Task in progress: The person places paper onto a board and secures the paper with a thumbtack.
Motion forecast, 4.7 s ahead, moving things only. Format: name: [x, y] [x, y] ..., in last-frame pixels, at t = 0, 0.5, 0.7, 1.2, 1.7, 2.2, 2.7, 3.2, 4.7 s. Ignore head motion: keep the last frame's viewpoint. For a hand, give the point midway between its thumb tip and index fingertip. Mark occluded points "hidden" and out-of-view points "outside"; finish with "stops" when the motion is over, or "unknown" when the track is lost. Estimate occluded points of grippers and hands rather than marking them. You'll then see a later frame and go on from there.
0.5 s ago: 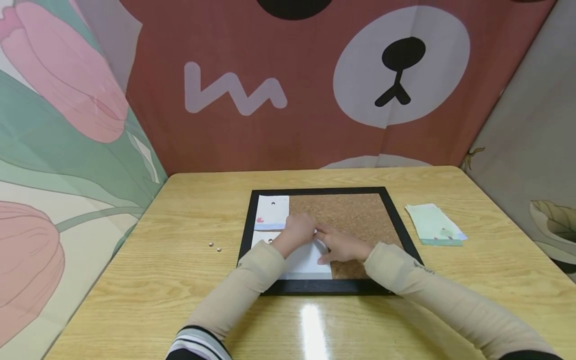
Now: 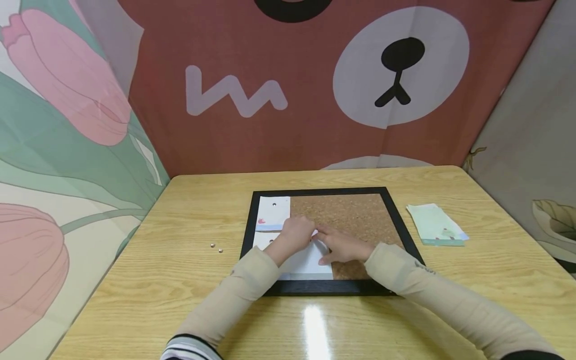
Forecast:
left hand: [312, 235] [309, 250] [311, 250] [314, 250] [311, 251] stops
right hand: [317, 250] [317, 250] [318, 249] [318, 245] [322, 241] [328, 244] [334, 241] [339, 239] [358, 235]

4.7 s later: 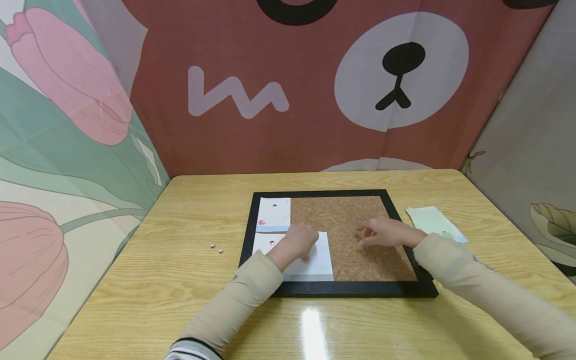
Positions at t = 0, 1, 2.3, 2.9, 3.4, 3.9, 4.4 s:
right hand: [359, 237] [372, 234] [395, 224] [418, 222] [425, 226] stops

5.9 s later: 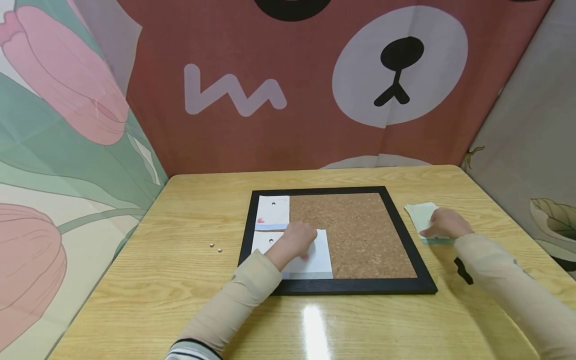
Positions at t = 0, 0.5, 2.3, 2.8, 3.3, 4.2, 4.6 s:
light green note paper: [427, 222] [428, 222] hidden hidden [410, 213] [392, 209] [378, 205]

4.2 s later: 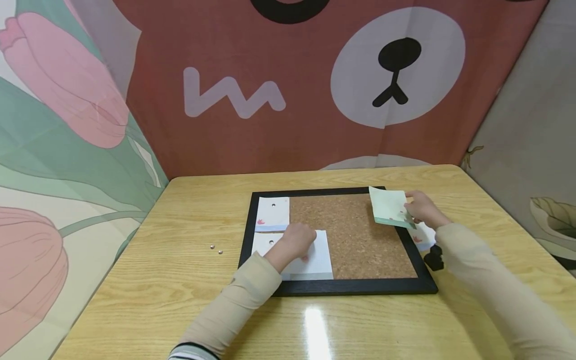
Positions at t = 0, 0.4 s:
light green note paper: [391, 208] [377, 204]
right hand: [408, 200] [395, 196]

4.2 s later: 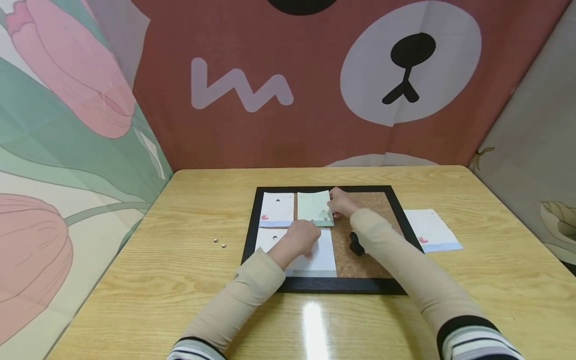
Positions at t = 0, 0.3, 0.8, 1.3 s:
right hand: [331, 199] [330, 200] [327, 200] [316, 214]

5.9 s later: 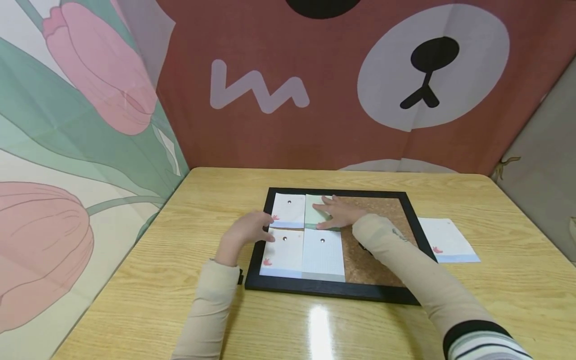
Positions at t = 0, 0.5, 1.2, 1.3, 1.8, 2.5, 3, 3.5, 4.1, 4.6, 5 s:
left hand: [275, 234] [256, 232] [238, 242] [238, 242] [237, 241] [237, 238] [245, 237] [245, 235] [251, 235] [263, 227] [274, 220]

